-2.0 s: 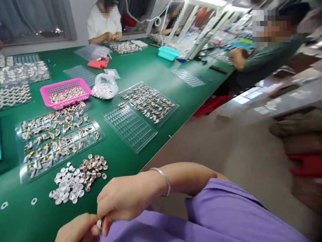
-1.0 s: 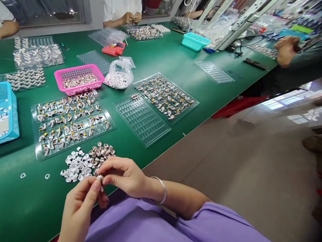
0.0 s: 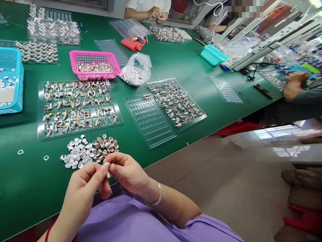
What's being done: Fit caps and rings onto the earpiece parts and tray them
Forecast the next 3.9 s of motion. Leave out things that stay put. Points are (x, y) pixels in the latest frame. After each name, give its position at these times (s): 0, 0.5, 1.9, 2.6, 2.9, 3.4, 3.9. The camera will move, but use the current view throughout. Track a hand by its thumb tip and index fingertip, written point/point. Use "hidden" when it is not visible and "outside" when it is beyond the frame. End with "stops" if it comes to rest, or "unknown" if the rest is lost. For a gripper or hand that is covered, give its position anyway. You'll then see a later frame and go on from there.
white earpiece with metallic cap: (107, 167) (108, 168) (109, 175) (111, 184) (111, 187) (113, 192) (109, 176)
left hand: (109, 167)/(107, 182) (112, 169)/(112, 182) (111, 179)/(114, 184) (109, 184)/(111, 197) (103, 189)/(108, 200) (104, 192)/(113, 196) (109, 180)/(113, 189)
right hand: (110, 169)/(106, 163) (109, 172)/(108, 163) (109, 179)/(111, 177) (112, 189)/(116, 188) (112, 191)/(116, 190) (111, 199)/(119, 199) (111, 182)/(110, 175)

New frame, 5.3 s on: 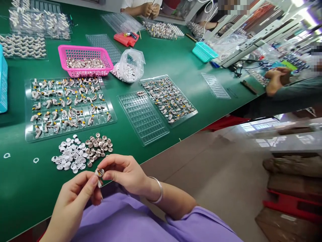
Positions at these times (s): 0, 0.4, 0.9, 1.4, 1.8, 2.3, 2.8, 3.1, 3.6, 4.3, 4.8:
left hand: (98, 177)/(100, 189) (98, 177)/(100, 186) (99, 177)/(100, 188) (103, 177)/(103, 194) (103, 178)/(102, 196) (104, 180)/(101, 199) (102, 176)/(99, 197) (104, 177)/(98, 199) (103, 181)/(98, 201) (100, 180)/(102, 196) (99, 182)/(101, 195)
right hand: (101, 179)/(98, 169) (100, 179)/(97, 171) (99, 177)/(96, 172) (101, 177)/(99, 171) (102, 179)/(100, 171) (102, 180)/(99, 175) (101, 179)/(97, 176) (101, 179)/(96, 176) (103, 176)/(96, 178) stops

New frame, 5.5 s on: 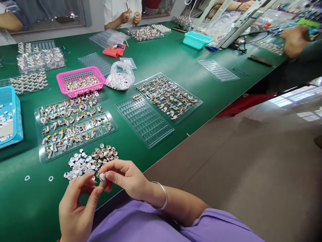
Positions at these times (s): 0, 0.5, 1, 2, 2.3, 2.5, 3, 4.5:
white earpiece with metallic cap: (103, 177) (101, 179) (102, 178) (103, 182) (104, 181) (104, 182) (105, 185) (109, 191)
left hand: (97, 187)/(95, 178) (98, 187)/(100, 178) (99, 181)/(97, 174) (99, 190)/(102, 181) (100, 190)/(100, 179) (100, 191)/(100, 180) (101, 191)/(100, 184) (101, 198)/(109, 191)
right hand: (106, 176)/(98, 176) (105, 180)/(100, 177) (107, 178)/(101, 175) (111, 177)/(102, 181) (115, 176)/(103, 180) (112, 180)/(104, 182) (112, 181)/(107, 186) (120, 188)/(111, 191)

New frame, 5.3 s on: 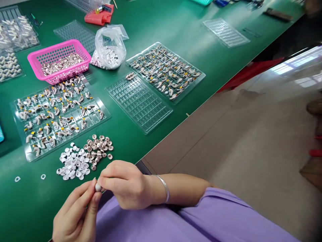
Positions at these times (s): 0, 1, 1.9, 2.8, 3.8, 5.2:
white earpiece with metallic cap: (98, 187) (95, 179) (97, 181) (98, 185) (101, 188) (101, 189)
left hand: (96, 195)/(98, 186) (94, 186)/(95, 179) (95, 187)/(94, 179) (98, 192)/(97, 186) (101, 194)/(99, 187) (98, 196)/(96, 187)
right hand: (109, 183)/(99, 190) (98, 182)/(98, 182) (101, 182)/(100, 187) (104, 186)/(100, 191) (106, 188)/(101, 190) (106, 191)/(101, 190)

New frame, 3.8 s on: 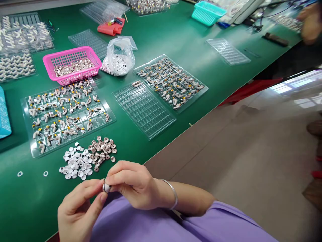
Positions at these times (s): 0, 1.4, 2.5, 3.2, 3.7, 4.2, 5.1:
white earpiece with metallic cap: (106, 187) (105, 188) (107, 187) (107, 183) (107, 182) (102, 179) (101, 180)
left hand: (105, 193)/(104, 185) (101, 196)/(100, 186) (100, 194)/(107, 188) (100, 190)/(104, 185) (102, 189)/(106, 179) (96, 184)/(101, 170) (95, 186)/(100, 174)
right hand: (112, 187)/(107, 188) (112, 189)/(106, 188) (115, 188)/(108, 189) (110, 186)/(112, 185) (106, 186)/(110, 182) (103, 184)/(103, 183) (105, 183)/(105, 185)

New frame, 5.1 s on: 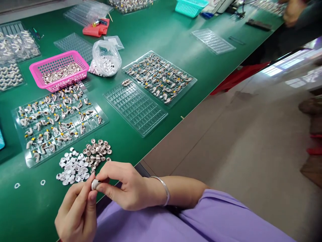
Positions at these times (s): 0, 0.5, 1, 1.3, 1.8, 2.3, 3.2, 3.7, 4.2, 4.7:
white earpiece with metallic cap: (95, 184) (95, 185) (97, 188) (99, 193) (104, 208) (105, 201) (104, 202) (99, 197) (105, 204) (96, 193)
left hand: (91, 191)/(93, 179) (91, 191)/(94, 181) (92, 194)/(96, 185) (93, 199)/(98, 188) (105, 207)/(103, 219) (105, 201)/(106, 210) (95, 204)/(107, 202) (96, 201)/(103, 193) (96, 206)/(109, 198) (94, 197)/(101, 184)
right hand: (98, 188)/(98, 189) (99, 188)/(98, 191) (100, 189)/(98, 193) (102, 193)/(101, 198) (106, 203)/(103, 209) (112, 194)/(106, 204) (110, 207)/(110, 202) (106, 202)/(102, 192) (104, 212)/(108, 201) (104, 196)/(100, 191)

